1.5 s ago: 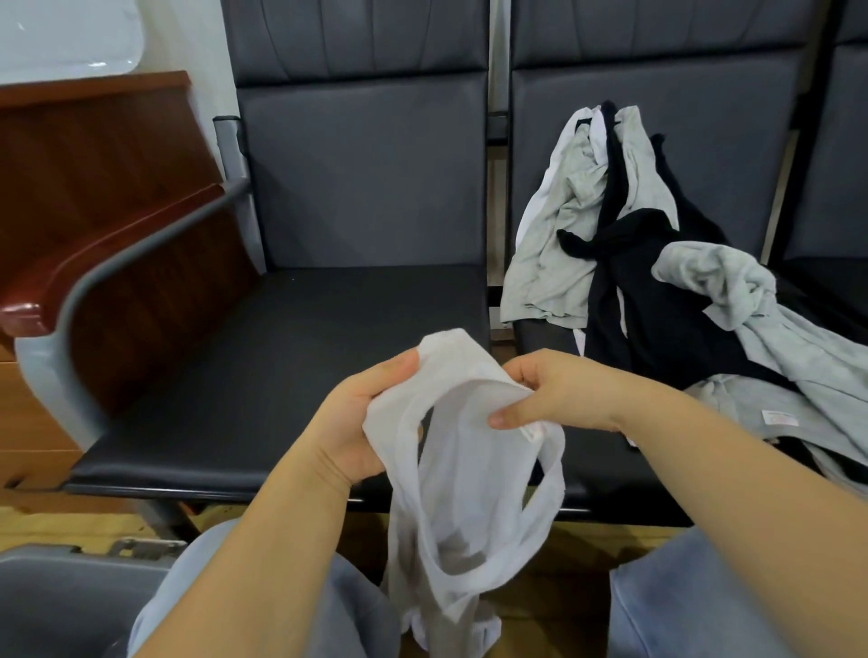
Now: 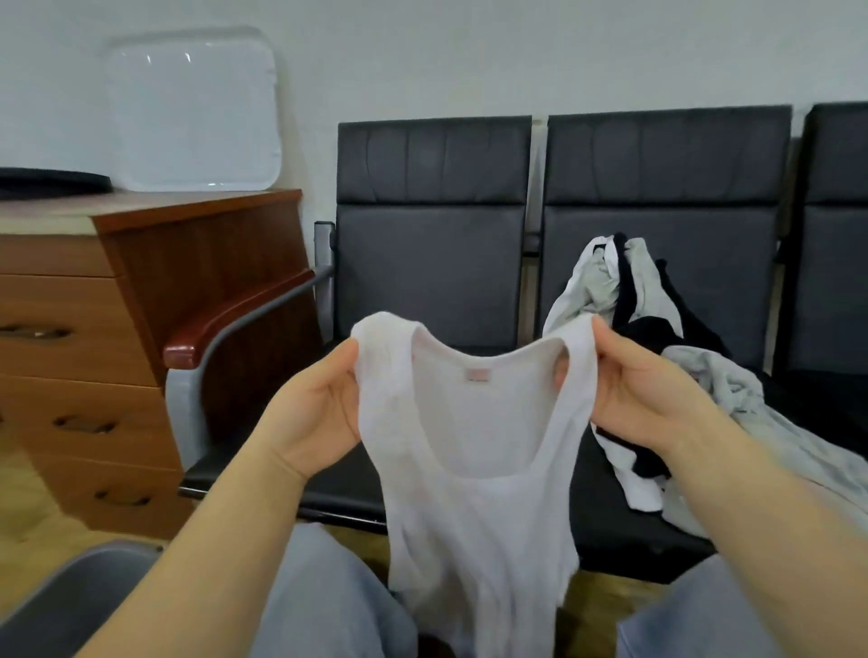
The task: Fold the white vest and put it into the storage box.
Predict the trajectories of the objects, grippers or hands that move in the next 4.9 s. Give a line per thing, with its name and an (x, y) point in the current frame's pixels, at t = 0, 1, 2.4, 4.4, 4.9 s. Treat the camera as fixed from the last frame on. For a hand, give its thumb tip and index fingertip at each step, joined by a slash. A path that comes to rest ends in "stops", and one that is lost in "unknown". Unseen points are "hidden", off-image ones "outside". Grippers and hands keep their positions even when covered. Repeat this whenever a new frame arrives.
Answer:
white vest: (477, 509) (450, 480) (444, 469) (439, 487) (448, 491)
left hand: (373, 341)/(403, 334) (410, 400)/(398, 366) (422, 393)/(399, 397) (330, 439)/(334, 436) (309, 451)/(298, 442)
right hand: (594, 327)/(561, 338) (483, 400)/(483, 362) (449, 383)/(459, 389) (493, 434)/(517, 443) (549, 402)/(578, 419)

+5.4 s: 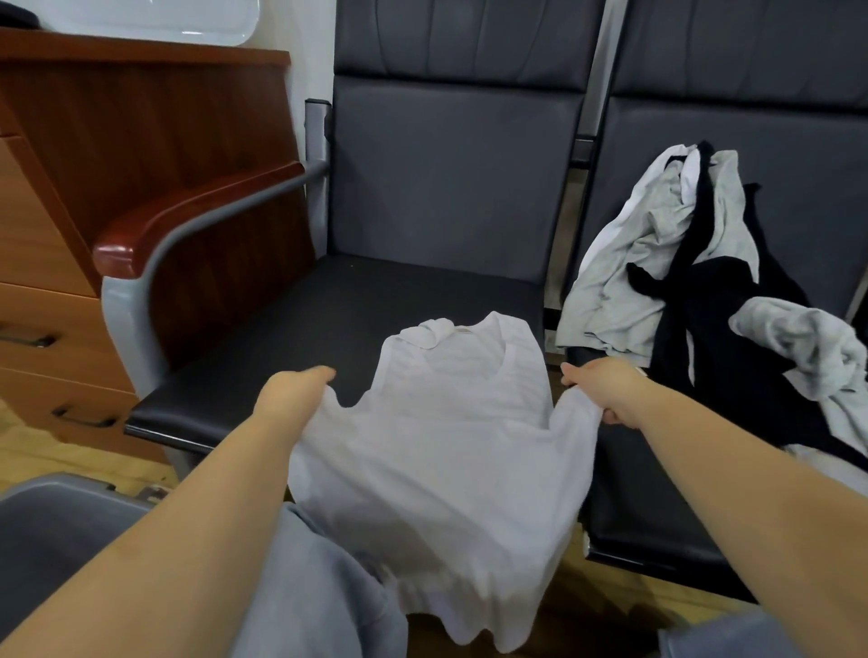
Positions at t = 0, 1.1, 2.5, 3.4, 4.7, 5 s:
white vest: (450, 468) (458, 468) (473, 526) (462, 520) (443, 355) (421, 374)
left hand: (327, 372)/(318, 389) (432, 362)/(424, 379) (356, 391)/(357, 395) (251, 366)/(268, 366) outside (115, 162)/(118, 121)
right hand: (561, 368)/(564, 390) (474, 323)/(483, 348) (594, 490)/(605, 453) (643, 387)/(690, 406) outside (723, 163)/(730, 119)

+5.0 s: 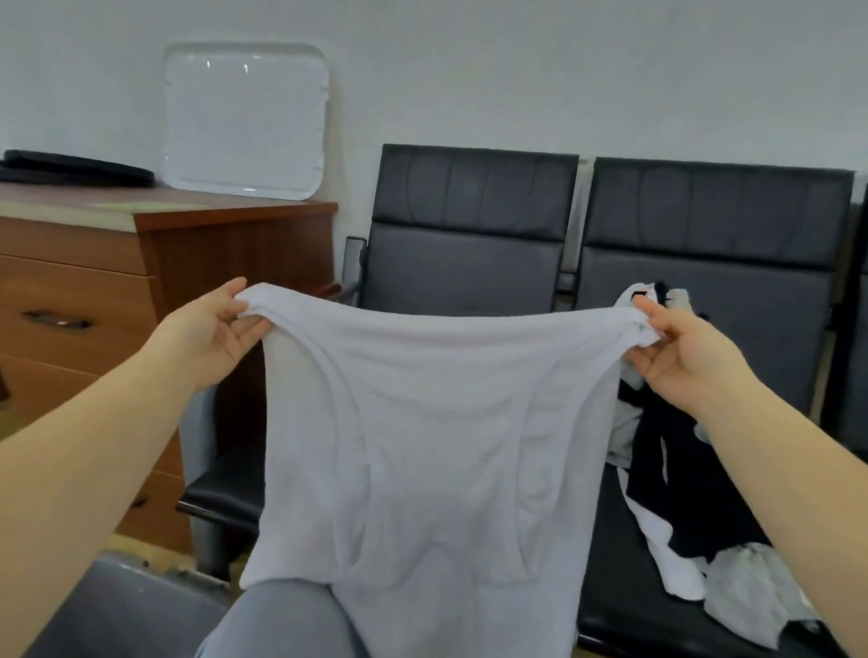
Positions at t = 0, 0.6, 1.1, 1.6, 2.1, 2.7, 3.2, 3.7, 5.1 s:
white vest: (437, 461) (427, 436) (420, 401) (416, 438) (419, 435) (412, 448) (408, 461) (416, 461) (464, 497)
left hand: (244, 308)/(246, 280) (297, 320)/(291, 302) (294, 338)/(295, 312) (271, 452)/(288, 442) (310, 467)/(290, 474) (300, 457)/(299, 512) (277, 444)/(273, 452) (371, 381)/(364, 387) (423, 491)/(405, 466)
right hand: (640, 322)/(637, 298) (573, 335)/(566, 319) (558, 360)/(563, 347) (547, 477)/(545, 477) (396, 477)/(398, 466) (302, 472)/(312, 468) (285, 456)/(290, 461) (425, 403)/(427, 412) (512, 523)/(526, 517)

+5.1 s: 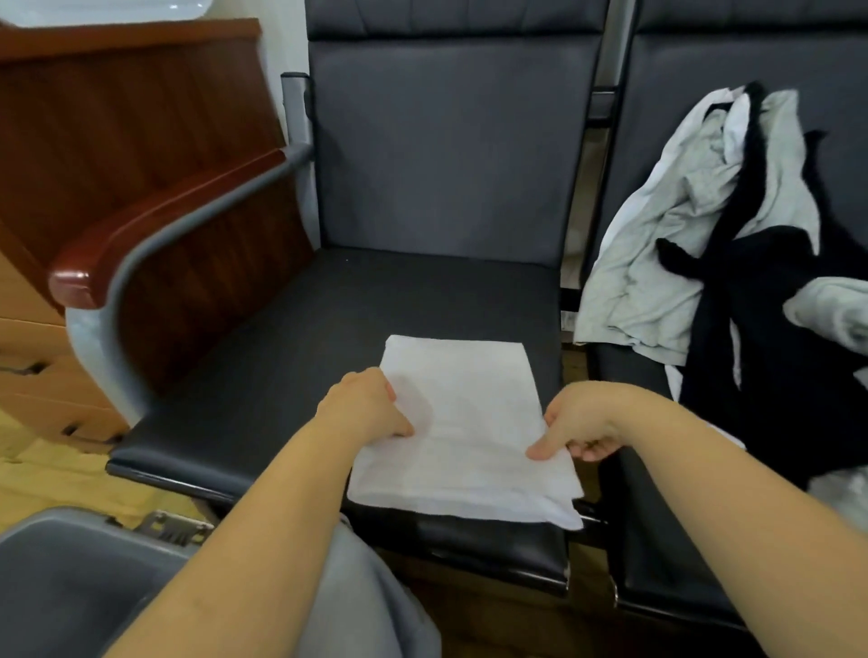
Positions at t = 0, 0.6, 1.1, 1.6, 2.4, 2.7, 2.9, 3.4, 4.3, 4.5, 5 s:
white vest: (464, 430) (463, 436) (478, 467) (482, 450) (244, 412) (132, 465) (63, 520) outside outside outside outside
left hand: (410, 428)/(386, 394) (401, 456)/(375, 378) (410, 499)/(400, 413) (385, 481)/(380, 396) (94, 477)/(100, 384) outside outside outside outside outside outside
right hand: (529, 460)/(547, 450) (493, 435)/(501, 426) (532, 470)/(519, 418) (562, 449)/(537, 377) (296, 389)/(274, 316) (171, 429)/(147, 364) (93, 479)/(74, 415) outside outside outside outside

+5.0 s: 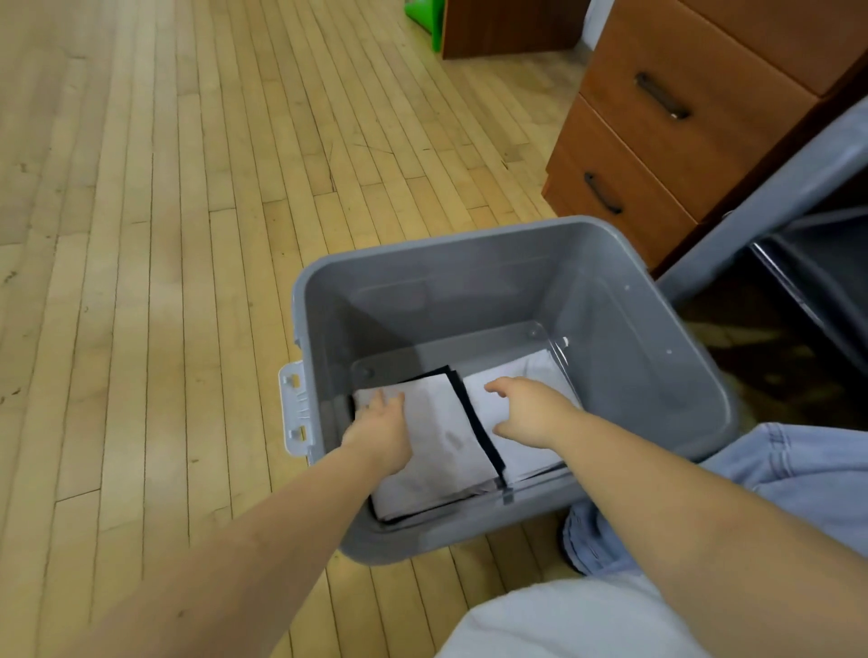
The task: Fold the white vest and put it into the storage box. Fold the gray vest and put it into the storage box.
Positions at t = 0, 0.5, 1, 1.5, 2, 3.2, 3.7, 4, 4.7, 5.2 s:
left hand: (396, 439)/(394, 388) (539, 370)/(541, 348) outside outside outside unknown
right hand: (497, 424)/(485, 378) (573, 389)/(558, 360) outside outside unknown

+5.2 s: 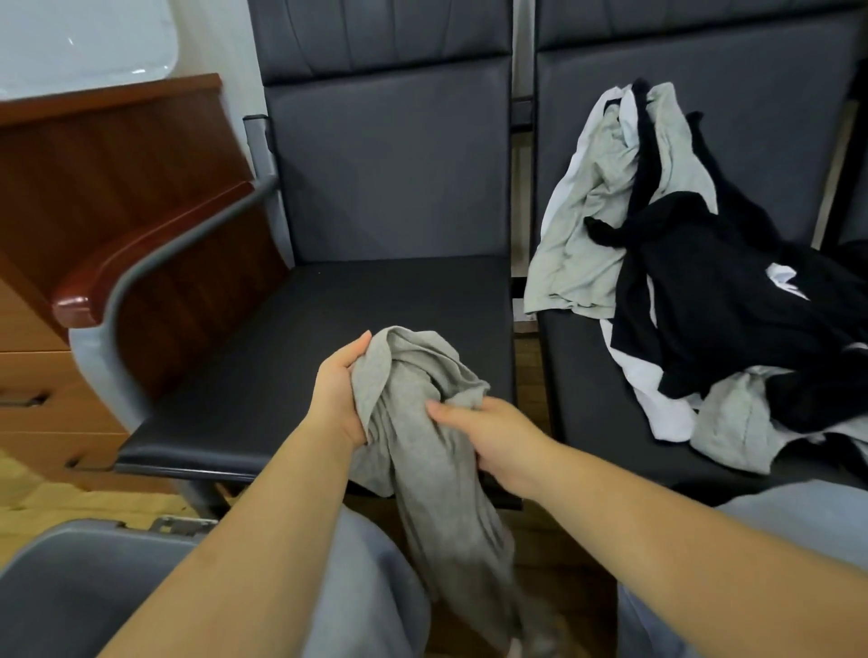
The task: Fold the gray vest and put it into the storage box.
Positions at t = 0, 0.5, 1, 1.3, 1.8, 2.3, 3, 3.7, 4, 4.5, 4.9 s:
gray vest: (437, 468) (419, 465) (493, 497) (493, 462) (479, 485) (471, 501) (483, 439) (505, 462) (493, 452) (440, 426) (501, 390)
left hand: (376, 336)/(417, 349) (398, 355)/(431, 375) (491, 405)/(508, 405) (483, 411)/(482, 403) (436, 394)/(424, 425) (461, 372)/(461, 400) (398, 347)/(421, 347) (531, 383)/(535, 359) (465, 330)/(475, 329) (309, 330)/(301, 335) (357, 379)/(358, 375)
right hand: (421, 404)/(419, 403) (459, 369)/(456, 374) (483, 328)/(459, 331) (519, 303)/(496, 295) (580, 282)/(578, 281) (447, 401)/(477, 413) (540, 304)/(526, 327) (492, 290)/(488, 317) (508, 298)/(440, 355) (446, 471)/(434, 471) (543, 378)/(526, 401)

